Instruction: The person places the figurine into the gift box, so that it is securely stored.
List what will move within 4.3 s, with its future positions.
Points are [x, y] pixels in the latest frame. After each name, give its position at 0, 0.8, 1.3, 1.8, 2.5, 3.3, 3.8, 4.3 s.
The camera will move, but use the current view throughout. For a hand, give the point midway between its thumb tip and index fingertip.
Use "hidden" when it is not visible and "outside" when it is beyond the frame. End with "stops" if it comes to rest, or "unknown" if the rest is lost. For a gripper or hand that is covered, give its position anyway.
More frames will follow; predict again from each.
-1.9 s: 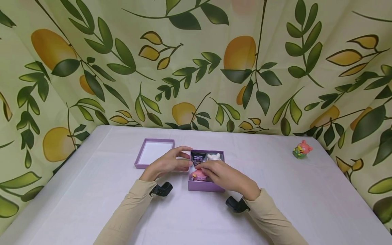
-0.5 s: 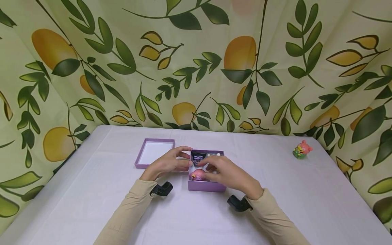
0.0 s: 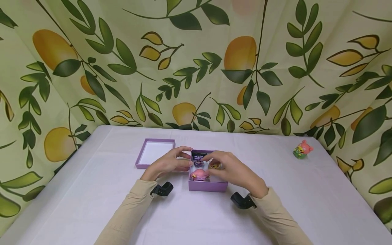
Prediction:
right hand: [206, 169] [226, 159] [235, 158] [247, 158] [262, 155] [275, 151] [283, 150] [290, 147]

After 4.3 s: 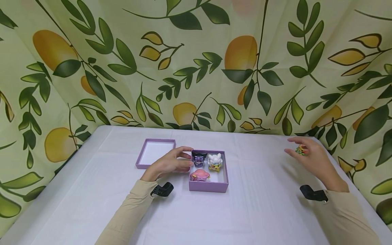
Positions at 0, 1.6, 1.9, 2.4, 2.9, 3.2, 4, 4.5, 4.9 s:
pink and green figurine: [303, 150] [304, 150] [304, 151] [304, 150] [304, 150] [304, 150] [300, 149] [294, 148] [288, 146]
right hand: [291, 147] [305, 148] [305, 148] [304, 148] [304, 148] [303, 148] [302, 147] [295, 146] [290, 144]

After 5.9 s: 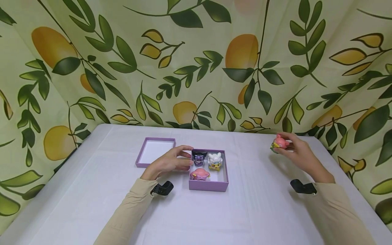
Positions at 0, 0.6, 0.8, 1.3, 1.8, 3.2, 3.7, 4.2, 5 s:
pink and green figurine: [280, 144] [272, 143] [270, 143] [264, 144] [257, 146] [239, 151] [233, 153] [226, 156] [219, 164]
right hand: [280, 142] [272, 143] [269, 143] [264, 143] [256, 145] [238, 151] [232, 154] [225, 157] [218, 166]

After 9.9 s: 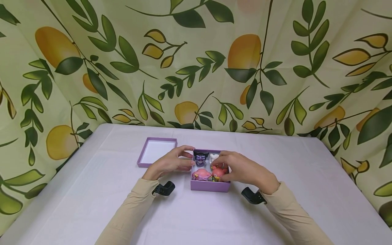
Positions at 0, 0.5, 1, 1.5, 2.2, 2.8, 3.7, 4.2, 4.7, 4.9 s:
left hand: [196, 158] [196, 157] [196, 157] [191, 153] [178, 144] [169, 140] [157, 139] [148, 138] [143, 141] [143, 142]
right hand: [218, 175] [217, 174] [216, 168] [214, 160] [205, 151] [195, 148] [179, 150] [173, 152] [170, 153] [169, 153]

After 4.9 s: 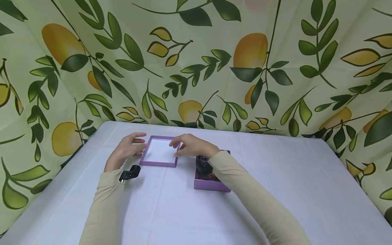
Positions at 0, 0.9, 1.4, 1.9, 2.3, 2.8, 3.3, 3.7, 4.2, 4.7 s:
purple gift box lid: [160, 151] [161, 151] [159, 149] [160, 145] [160, 141] [160, 138] [163, 136] [165, 135] [169, 134] [176, 135]
left hand: [147, 140] [148, 147] [146, 146] [145, 141] [144, 139] [144, 135] [148, 133] [148, 131] [152, 130] [160, 130]
right hand: [173, 152] [178, 158] [176, 154] [176, 147] [176, 143] [178, 136] [181, 133] [183, 131] [187, 131] [194, 132]

